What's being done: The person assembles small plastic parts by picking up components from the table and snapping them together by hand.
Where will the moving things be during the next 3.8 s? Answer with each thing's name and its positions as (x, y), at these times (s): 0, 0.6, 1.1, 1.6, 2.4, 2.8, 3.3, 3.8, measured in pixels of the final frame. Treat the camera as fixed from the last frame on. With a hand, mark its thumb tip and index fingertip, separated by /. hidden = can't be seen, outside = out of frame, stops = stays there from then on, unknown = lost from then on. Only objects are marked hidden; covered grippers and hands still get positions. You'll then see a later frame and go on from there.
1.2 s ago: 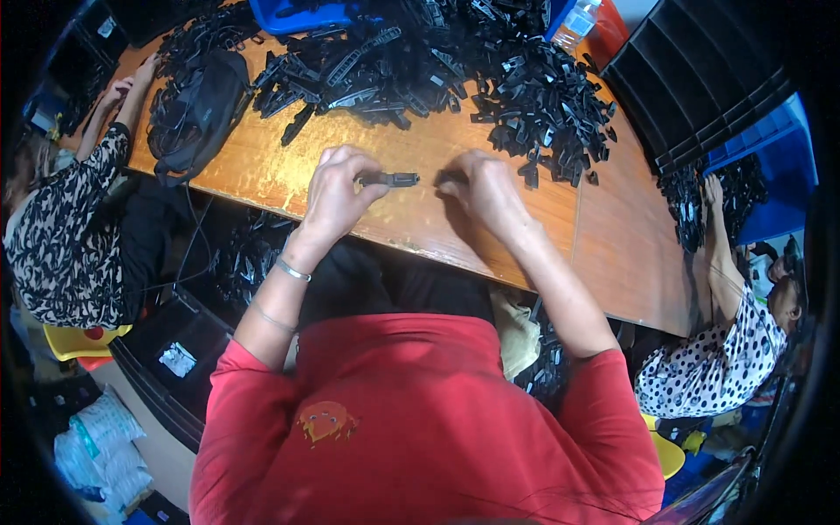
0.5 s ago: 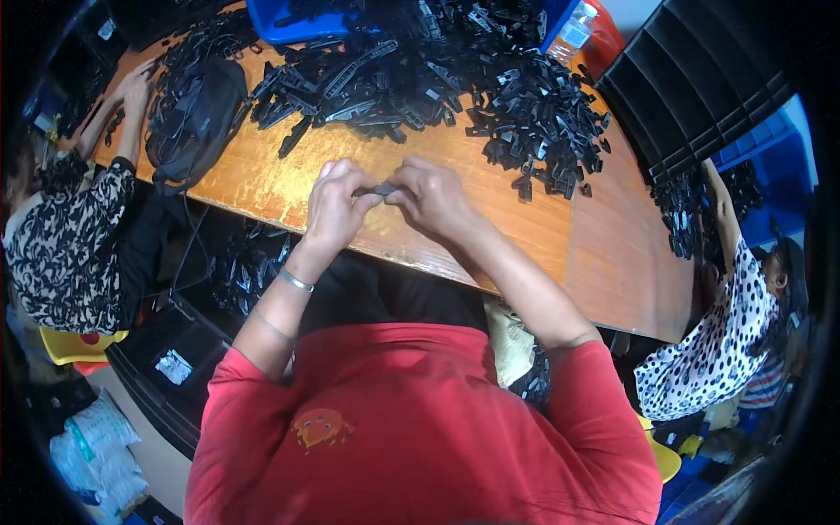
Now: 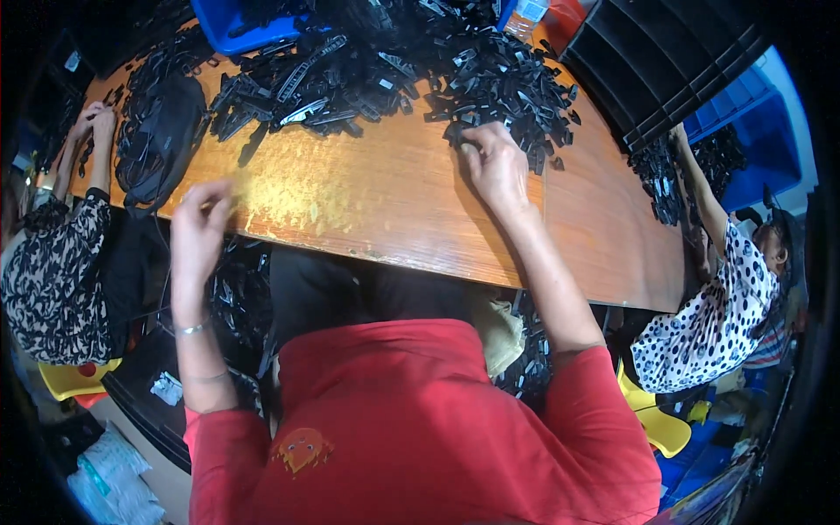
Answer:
long black plastic clip: hidden (351, 132) (373, 173) (375, 193) (369, 189) (372, 186) (371, 184) (360, 186)
small black plastic cap: (455, 134) (430, 159) (404, 182) (410, 189) (408, 194) (404, 202) (400, 196) (371, 183)
left hand: (230, 203)/(232, 188) (339, 143)/(345, 126) (358, 181)/(364, 168) (361, 201)/(369, 187) (359, 197)/(355, 183) stops
right hand: (464, 149)/(463, 140) (430, 165)/(430, 154) (403, 193)/(403, 180) (403, 198)/(416, 182) (429, 191)/(420, 182) (428, 201)/(410, 188) (404, 207)/(400, 196) (381, 188)/(373, 175)

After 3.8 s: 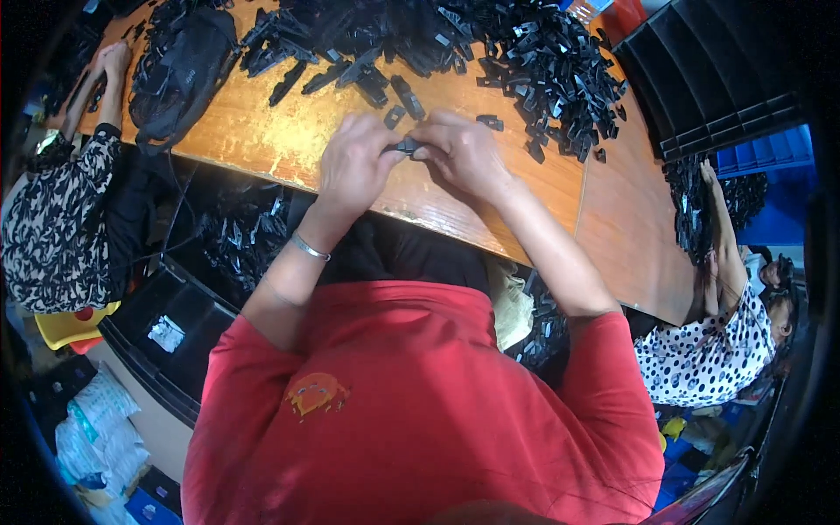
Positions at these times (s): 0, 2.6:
long black plastic clip: (357, 68) (368, 157)
small black plastic cap: (394, 117) (389, 157)
left hand: (397, 153)/(395, 143) (361, 161)/(362, 151)
right hand: (423, 151)/(417, 136) (407, 167)/(408, 156)

